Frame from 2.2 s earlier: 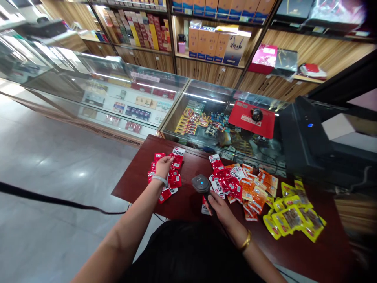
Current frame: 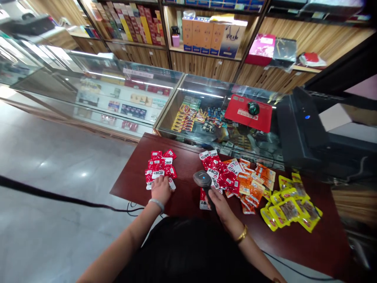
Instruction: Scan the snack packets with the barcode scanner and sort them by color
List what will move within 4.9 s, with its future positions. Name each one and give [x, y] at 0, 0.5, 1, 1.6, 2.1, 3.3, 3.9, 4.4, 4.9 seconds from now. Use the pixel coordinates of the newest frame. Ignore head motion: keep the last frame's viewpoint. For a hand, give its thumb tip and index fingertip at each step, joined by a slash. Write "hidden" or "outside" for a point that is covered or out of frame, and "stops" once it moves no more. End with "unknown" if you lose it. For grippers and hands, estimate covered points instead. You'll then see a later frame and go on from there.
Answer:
red and white snack packet: [158, 176] [159, 177] [187, 169] [214, 164] [214, 164] hidden hidden hidden hidden
red and white snack packet: hidden hidden hidden [159, 177] [152, 175] [196, 174] [218, 172] hidden hidden
red and white snack packet: hidden hidden hidden hidden [170, 174] [170, 174] [173, 176] [186, 175] [196, 167]
left hand: [173, 189]/[170, 179] [167, 190]/[161, 180] [187, 167]/[185, 171] [194, 165]/[192, 165] [162, 170]/[152, 170] [195, 178]/[191, 176] [179, 182]/[174, 172] [186, 180]/[182, 175] [200, 174]/[197, 170]
right hand: [209, 191]/[207, 195] [207, 192]/[204, 195] [210, 195]/[205, 195] [212, 194]/[208, 197] [206, 193]/[204, 197] [215, 188]/[209, 187] [212, 191]/[209, 194] [211, 192]/[207, 194] [214, 192]/[211, 196]

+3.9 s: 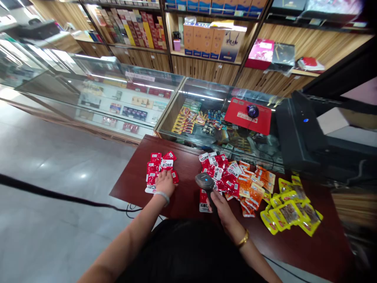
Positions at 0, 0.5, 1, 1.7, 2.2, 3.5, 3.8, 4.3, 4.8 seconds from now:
red and white snack packet: [173, 178] [186, 177] [196, 169] [194, 166] hidden hidden hidden hidden hidden
red and white snack packet: [167, 166] [167, 166] [167, 166] [164, 167] [191, 167] [205, 160] hidden hidden hidden
red and white snack packet: hidden hidden hidden hidden [168, 160] [183, 172] [191, 175] [187, 177] [187, 177]
left hand: [178, 184]/[174, 174] [186, 182]/[182, 177] [199, 176]/[197, 172] [173, 171]/[168, 169] [189, 168]/[189, 168] [181, 166]/[179, 167] [187, 172]/[186, 173] [177, 167]/[176, 162] [169, 164]/[165, 161]
right hand: [211, 193]/[208, 197] [210, 194]/[207, 196] [214, 194]/[211, 198] [207, 193]/[203, 193] [206, 194]/[202, 198] [209, 191]/[205, 193] [208, 190]/[204, 190] [207, 192]/[205, 196] [207, 194]/[203, 196]

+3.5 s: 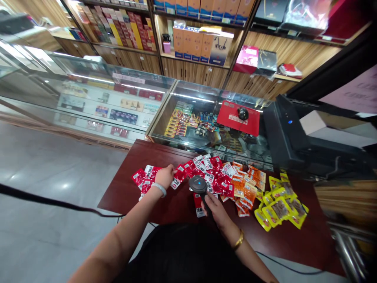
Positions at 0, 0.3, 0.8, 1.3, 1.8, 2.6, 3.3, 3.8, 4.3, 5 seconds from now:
black handheld barcode scanner: [200, 189] [199, 187] [198, 188] [198, 190] [200, 187] [187, 192] [195, 192] [197, 190] [193, 192] [206, 188]
red and white snack packet: [177, 178] [186, 181] [182, 185] [182, 185] hidden hidden hidden hidden hidden hidden
red and white snack packet: [152, 172] [152, 172] [152, 172] [160, 172] [187, 171] [187, 170] hidden hidden hidden hidden
red and white snack packet: [146, 195] [146, 195] [146, 195] [146, 195] [146, 195] [141, 198] [180, 186] [184, 184] [184, 184] hidden
red and white snack packet: [140, 178] [140, 178] [140, 178] [140, 178] [140, 178] [140, 178] [140, 178] [140, 178] [167, 180] [191, 182]
left hand: [175, 171]/[173, 171] [181, 177]/[181, 178] [170, 172]/[169, 167] [162, 169]/[158, 166] [184, 176]/[184, 173] [157, 192]/[148, 187] [180, 187]/[176, 183] [177, 177]/[173, 174] unknown
right hand: [204, 196]/[201, 197] [204, 194]/[199, 194] [203, 197]/[200, 200] [202, 198]/[199, 201] [204, 196]/[200, 196] [192, 199]/[190, 200] [199, 199]/[196, 200] [202, 198]/[199, 201] [197, 199]/[195, 203] [210, 198]/[205, 196]

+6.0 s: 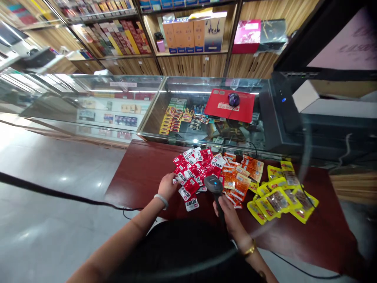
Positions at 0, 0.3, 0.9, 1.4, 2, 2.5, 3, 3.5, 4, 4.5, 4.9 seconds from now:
black handheld barcode scanner: [215, 189] [211, 193] [193, 202] [159, 186] [166, 190] [171, 188] [175, 185] [169, 188] [165, 190] [181, 187] [176, 184]
red and white snack packet: [188, 189] [190, 189] [184, 191] [158, 180] [145, 167] stops
red and white snack packet: hidden hidden hidden hidden hidden [174, 182] [177, 190] [165, 180] [152, 173] [153, 166] [153, 166]
red and white snack packet: hidden hidden hidden hidden hidden hidden hidden hidden hidden [180, 178] [169, 180]
left hand: [180, 182]/[177, 178] [189, 195]/[185, 187] [181, 195]/[182, 189] [160, 186]/[157, 185] [155, 172]/[152, 168] [173, 178]/[172, 176] [177, 182]/[176, 179] [165, 171]/[166, 176] [150, 164]/[152, 164] [181, 178]/[179, 178] [172, 181]/[168, 181]
right hand: [219, 197]/[216, 202] [216, 202]/[212, 205] [193, 213]/[195, 207] [158, 193]/[162, 190] [165, 198]/[168, 197] [170, 195]/[173, 197] [175, 193]/[177, 195] [170, 195]/[172, 196] [166, 197]/[168, 199] [182, 195]/[182, 196] [176, 191]/[178, 191]

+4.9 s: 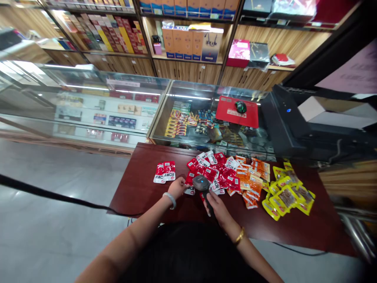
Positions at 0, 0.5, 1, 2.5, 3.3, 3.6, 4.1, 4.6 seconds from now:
black handheld barcode scanner: [203, 187] [194, 189] [212, 189] [210, 189] [210, 191] [198, 191] [199, 192] [209, 193]
red and white snack packet: [190, 184] [163, 185] [162, 185] [162, 185] [162, 185] hidden hidden hidden
red and white snack packet: hidden hidden [203, 175] [181, 176] hidden hidden hidden hidden
red and white snack packet: hidden hidden hidden [202, 161] [198, 164] [188, 170] [165, 167] [168, 165]
left hand: [189, 186]/[185, 185] [163, 187]/[160, 187] [201, 183]/[197, 182] [194, 178]/[190, 170] [195, 165]/[195, 166] [186, 171]/[186, 172] [166, 171]/[160, 165] [192, 175]/[190, 167]
right hand: [206, 194]/[204, 195] [199, 196]/[196, 196] [216, 196]/[212, 199] [214, 196]/[210, 197] [215, 199]/[211, 201] [203, 199]/[200, 200] [204, 200]/[202, 202] [213, 201]/[209, 199]

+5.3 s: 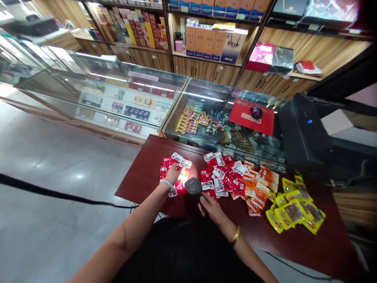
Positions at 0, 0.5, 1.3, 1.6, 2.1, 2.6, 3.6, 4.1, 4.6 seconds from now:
black handheld barcode scanner: [196, 189] [209, 190] [211, 191] [198, 191] [198, 192] [230, 203] [212, 203] [216, 202] [231, 202]
red and white snack packet: [184, 169] [174, 169] [173, 169] [173, 169] hidden hidden hidden hidden hidden
red and white snack packet: [206, 175] [206, 175] [199, 176] [187, 178] [180, 180] [183, 172] [178, 177] hidden hidden
red and white snack packet: [213, 203] [213, 203] [213, 203] [213, 203] [213, 203] [213, 203] [203, 193] [171, 167] [174, 165]
left hand: [182, 168]/[180, 166] [183, 173]/[178, 163] [196, 178]/[195, 171] [187, 181]/[188, 173] [182, 182]/[182, 169] [192, 192]/[193, 177] [204, 192]/[202, 188] [175, 174]/[171, 166] [219, 161]/[214, 166]
right hand: [201, 197]/[197, 194] [214, 198]/[210, 201] [215, 199]/[210, 198] [203, 199]/[199, 197] [203, 201]/[200, 198] [235, 213]/[229, 214] [222, 211]/[213, 206] [223, 212]/[215, 206] [238, 212]/[229, 207]

